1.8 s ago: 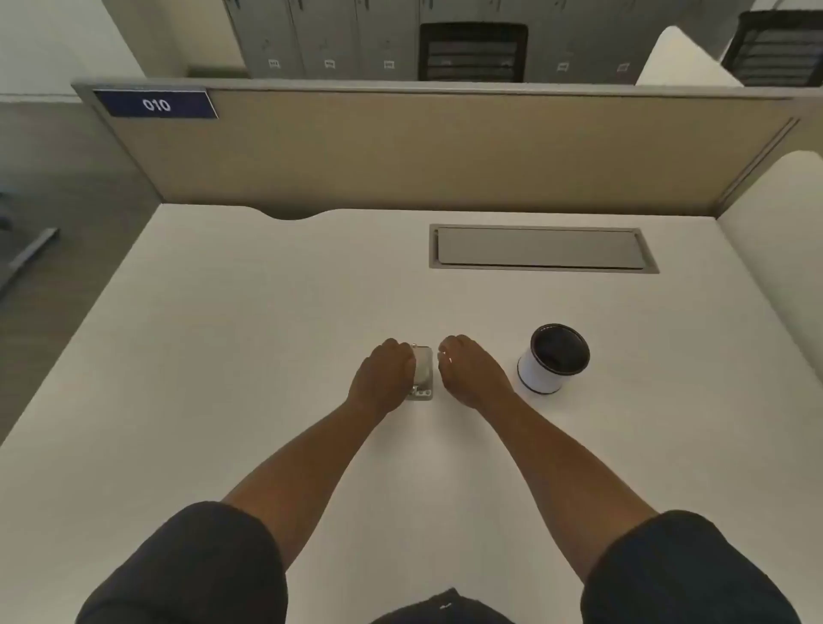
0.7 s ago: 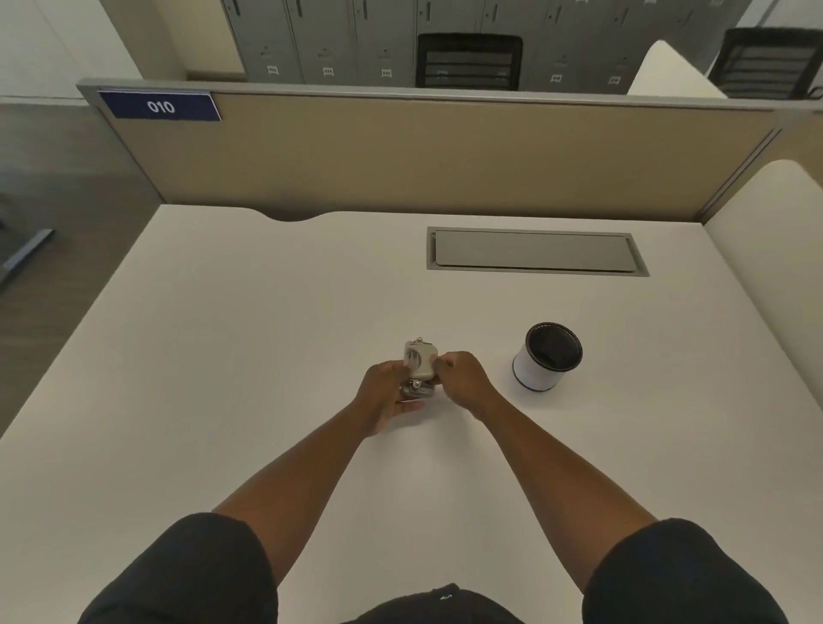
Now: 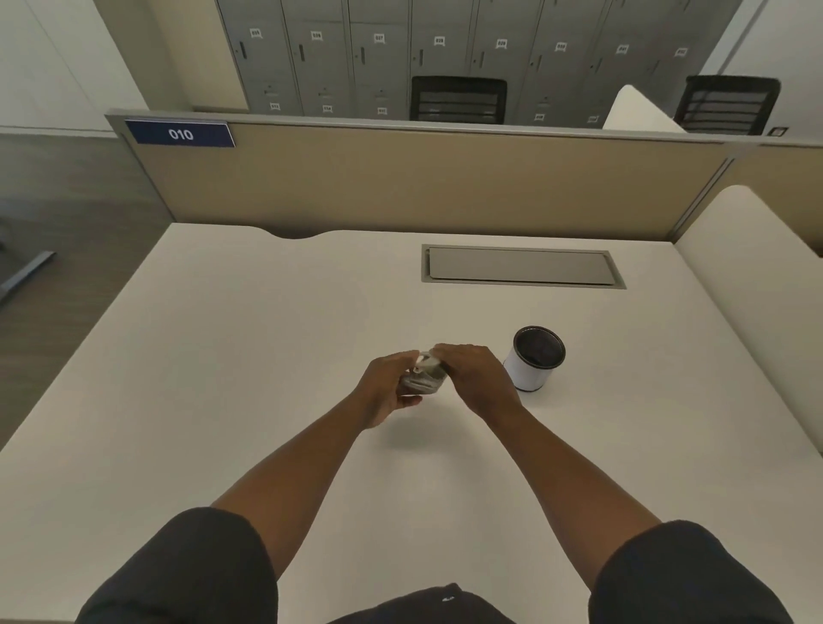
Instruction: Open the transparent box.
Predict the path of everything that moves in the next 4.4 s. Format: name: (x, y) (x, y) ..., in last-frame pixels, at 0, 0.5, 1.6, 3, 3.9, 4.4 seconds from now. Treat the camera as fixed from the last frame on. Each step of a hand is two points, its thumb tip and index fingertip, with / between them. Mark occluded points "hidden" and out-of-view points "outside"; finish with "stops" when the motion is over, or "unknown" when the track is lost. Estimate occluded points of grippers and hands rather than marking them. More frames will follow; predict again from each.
left hand: (419, 359)/(426, 360) (413, 353)/(422, 368) (417, 365)/(434, 356) (419, 367)/(431, 353) (421, 385)/(433, 358) (426, 391)/(435, 357)
right hand: (448, 365)/(434, 355) (455, 360)/(453, 376) (424, 351)/(431, 361) (424, 352)/(429, 359) (438, 360)/(438, 364) (443, 357)/(442, 368)

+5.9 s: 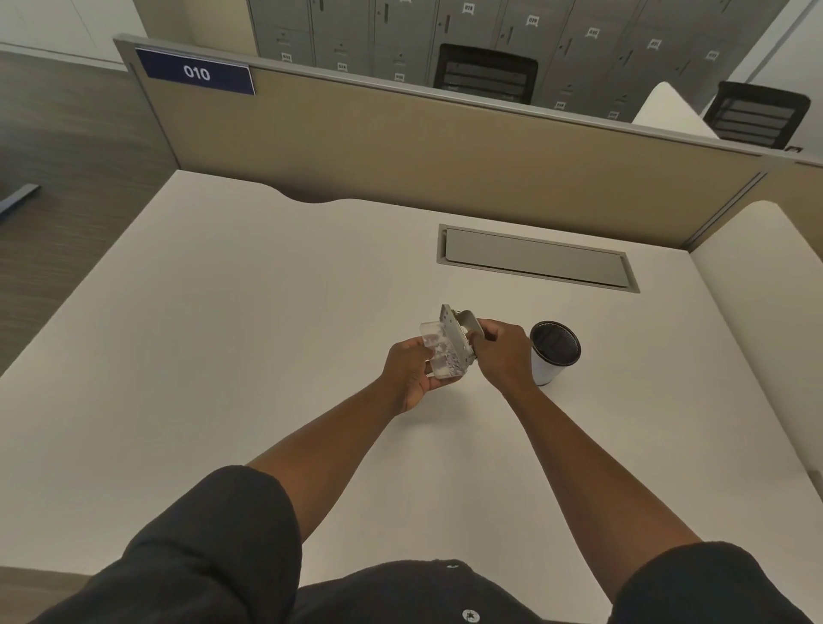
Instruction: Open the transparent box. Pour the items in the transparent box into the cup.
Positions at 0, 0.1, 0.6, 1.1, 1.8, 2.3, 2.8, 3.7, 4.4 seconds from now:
grey metal hole punch (box lid): (462, 333) (458, 335) (456, 331) (476, 330) (452, 348) (448, 348) (478, 352) stops
transparent plastic box: (442, 350) (440, 350) (440, 344) (433, 340) (418, 340) (418, 341) (459, 334) (566, 319) (563, 329)
small white paper bits: (446, 359) (444, 359) (444, 354) (436, 348) (419, 346) (419, 347) (459, 340) (566, 335) (555, 354)
left hand: (441, 354)/(448, 342) (442, 353)/(448, 342) (442, 346)/(448, 337) (431, 345)/(436, 333) (410, 350)/(420, 336) (409, 349)/(420, 336) (451, 339)/(467, 332) (543, 314)/(540, 324) (546, 321)/(545, 325)
right hand: (475, 332)/(469, 340) (472, 328)/(472, 343) (472, 327)/(464, 325) (487, 348)/(477, 336) (459, 340)/(465, 347) (453, 379)/(458, 368) (505, 330)/(494, 336) (587, 321)/(582, 316) (587, 332)/(583, 329)

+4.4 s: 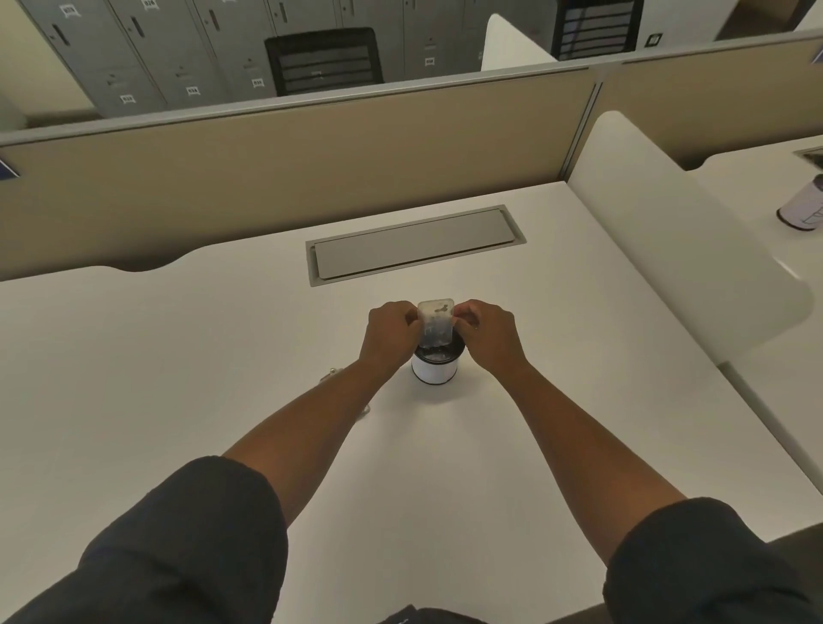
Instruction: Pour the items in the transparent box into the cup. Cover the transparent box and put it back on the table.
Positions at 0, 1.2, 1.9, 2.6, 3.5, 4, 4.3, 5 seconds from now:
grey metal hole punch (box lid): (342, 386) (342, 386) (342, 386) (342, 386) (321, 404) (317, 397) (329, 398) (311, 396)
transparent plastic box: (436, 323) (434, 317) (432, 317) (420, 315) (272, 392) (268, 405) (265, 409) (298, 411)
left hand: (414, 323)/(417, 326) (414, 322)/(418, 327) (419, 333)/(417, 319) (416, 325)/(415, 318) (263, 392)/(275, 384) (254, 409)/(268, 397) (252, 412)/(263, 401) (288, 412)/(300, 404)
right hand: (460, 318)/(457, 316) (462, 323)/(451, 311) (455, 321)/(454, 315) (451, 324)/(447, 317) (329, 383)/(336, 387) (329, 400)/(341, 380) (329, 400)/(342, 372) (325, 380)/(314, 382)

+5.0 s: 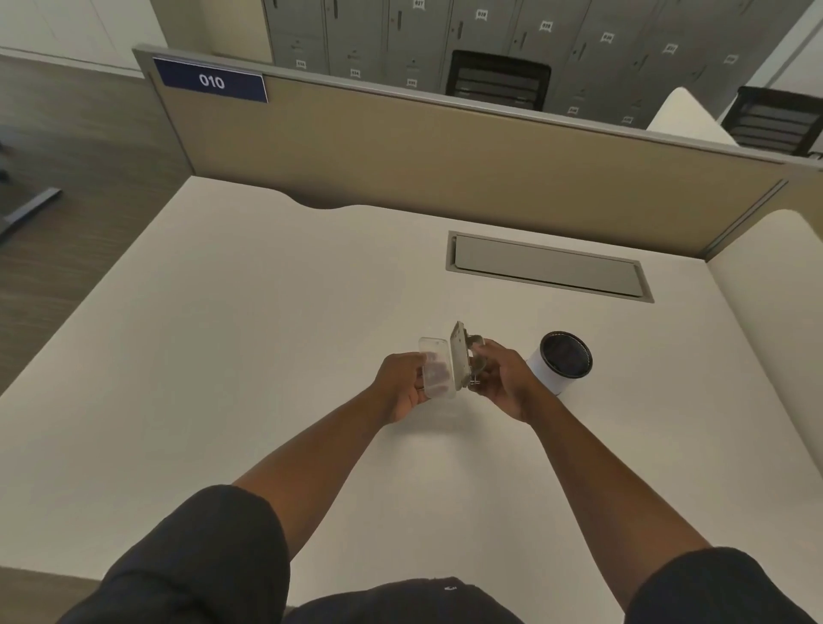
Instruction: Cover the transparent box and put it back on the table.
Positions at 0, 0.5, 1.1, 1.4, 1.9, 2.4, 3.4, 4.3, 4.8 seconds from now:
grey metal hole punch (box lid): (464, 356) (457, 363) (447, 364) (446, 364) (447, 362) (438, 357) (447, 358) (452, 370) (455, 370)
right hand: (472, 349)/(460, 347) (456, 351)/(451, 340) (446, 356)/(454, 332) (441, 356)/(454, 332) (459, 345)/(458, 340) (452, 379)/(452, 377) (478, 367)/(471, 370) (484, 361)/(478, 364) (475, 383)/(468, 374)

